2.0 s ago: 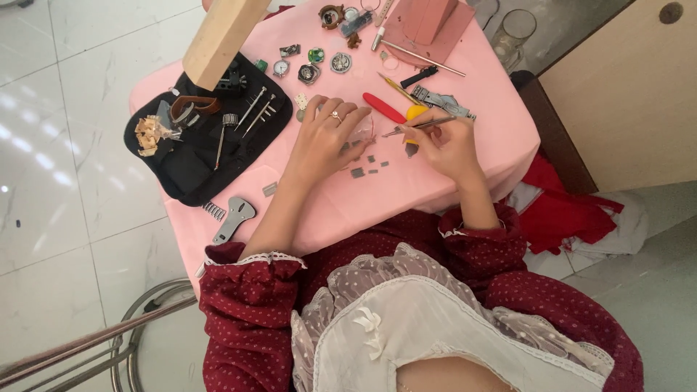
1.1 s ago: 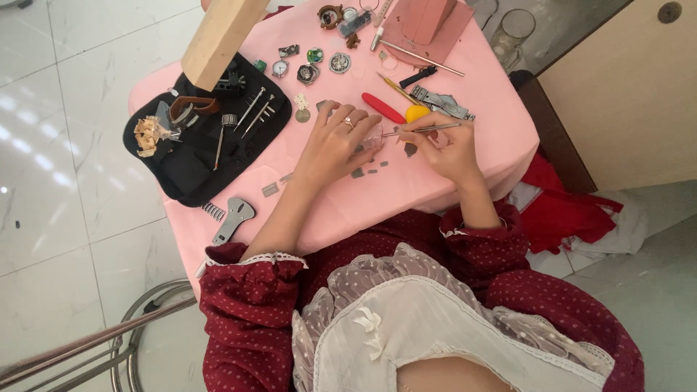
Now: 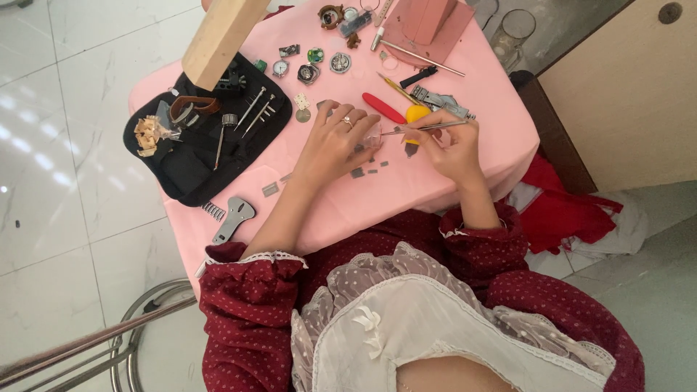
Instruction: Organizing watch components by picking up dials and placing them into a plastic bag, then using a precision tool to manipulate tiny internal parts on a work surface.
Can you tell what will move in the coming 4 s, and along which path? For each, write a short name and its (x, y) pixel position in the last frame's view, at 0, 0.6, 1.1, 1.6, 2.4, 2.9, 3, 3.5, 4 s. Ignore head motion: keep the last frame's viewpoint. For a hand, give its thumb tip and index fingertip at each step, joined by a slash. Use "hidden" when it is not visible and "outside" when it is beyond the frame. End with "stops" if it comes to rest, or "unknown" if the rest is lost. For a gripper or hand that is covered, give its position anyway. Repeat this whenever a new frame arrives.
small clear round plastic container: (366, 135) (349, 120) (337, 112) (346, 118) (347, 118) (347, 118) (347, 118) (337, 111) (348, 119)
left hand: (376, 146)/(378, 118) (368, 131)/(365, 99) (359, 114)/(345, 85) (363, 119)/(355, 90) (362, 118)/(356, 89) (362, 119)/(356, 89) (362, 119)/(356, 89) (360, 114)/(347, 85) (362, 119)/(355, 91)
right hand: (403, 129)/(407, 128) (411, 124)/(416, 121) (413, 122)/(419, 118) (411, 123)/(416, 119) stops

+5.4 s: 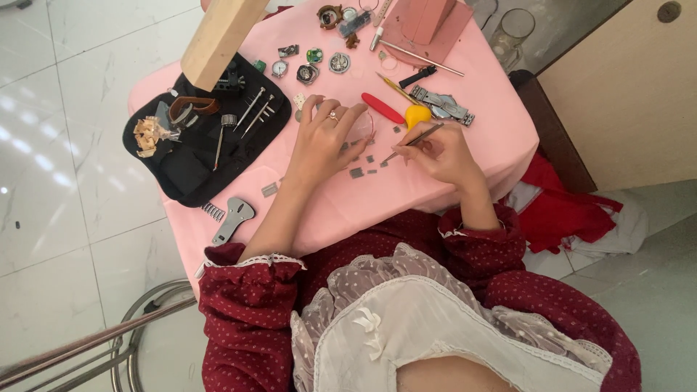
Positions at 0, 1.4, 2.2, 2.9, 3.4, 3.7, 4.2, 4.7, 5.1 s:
metal tweezers: (414, 142) (419, 133) (427, 118) (431, 121) (434, 124) (428, 119) (426, 121) (429, 121) (426, 131)
small clear round plastic container: (356, 128) (353, 123) (353, 124) (360, 129) (374, 133) (368, 131) (367, 131) (367, 131) (372, 134)
left hand: (365, 136)/(364, 106) (362, 133)/(361, 102) (363, 132)/(362, 104) (371, 136)/(371, 107) (382, 141)/(385, 112) (377, 140)/(379, 111) (377, 140)/(379, 110) (376, 139)/(378, 110) (380, 143)/(384, 113)
right hand: (394, 149)/(398, 148) (399, 136)/(402, 137) (408, 118)/(412, 118) (413, 120)/(414, 120) (412, 123)/(415, 123) (411, 118)/(414, 119) (409, 121)/(412, 120) (410, 120)/(414, 121) (404, 132)/(409, 131)

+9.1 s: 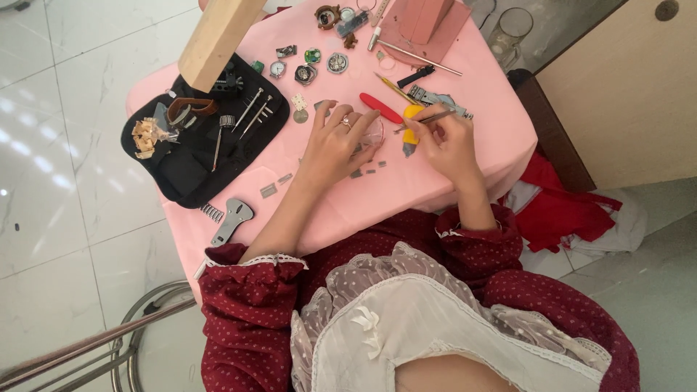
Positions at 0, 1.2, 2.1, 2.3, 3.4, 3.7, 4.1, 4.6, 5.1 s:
metal tweezers: (425, 121) (446, 117) (426, 122) (425, 122) (432, 120) (425, 120) (426, 122) (425, 132) (413, 141)
small clear round plastic container: (366, 132) (346, 119) (360, 125) (360, 125) (363, 127) (356, 124) (359, 125) (370, 133) (360, 126)
left hand: (374, 143)/(377, 111) (368, 126)/(356, 92) (371, 132)/(368, 105) (371, 133)/(369, 105) (373, 136)/(373, 107) (368, 130)/(366, 103) (370, 133)/(369, 106) (379, 141)/(381, 112) (369, 134)/(369, 106)
right hand: (408, 119)/(413, 121) (426, 112)/(431, 115) (410, 121)/(413, 123) (408, 122)/(412, 123) (415, 119)/(416, 120) (409, 119)/(410, 120) (408, 119)/(410, 121) (406, 131)/(409, 130) (394, 143)/(398, 143)

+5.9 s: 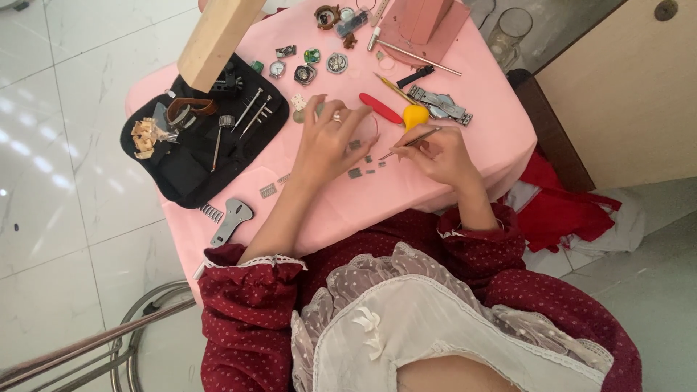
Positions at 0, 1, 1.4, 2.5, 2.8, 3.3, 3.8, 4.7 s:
metal tweezers: (411, 143) (414, 140) (411, 143) (426, 133) (416, 138) (410, 145) (410, 145) (415, 141)
small clear round plastic container: (359, 127) (360, 129) (360, 129) (374, 140) (360, 128) (360, 128) (351, 120) (334, 113)
left hand: (368, 138)/(369, 108) (367, 138)/(369, 111) (368, 136)/(369, 111) (383, 149)/(384, 121) (369, 138)/(370, 110) (368, 138)/(369, 111) (362, 128)/(358, 100) (349, 112)/(337, 85)
right hand: (394, 147)/(397, 146) (394, 145)/(398, 143) (393, 148)/(397, 147) (404, 133)/(408, 134) (396, 141)/(401, 142) (395, 148)/(399, 148) (393, 150)/(397, 149) (395, 144)/(400, 144)

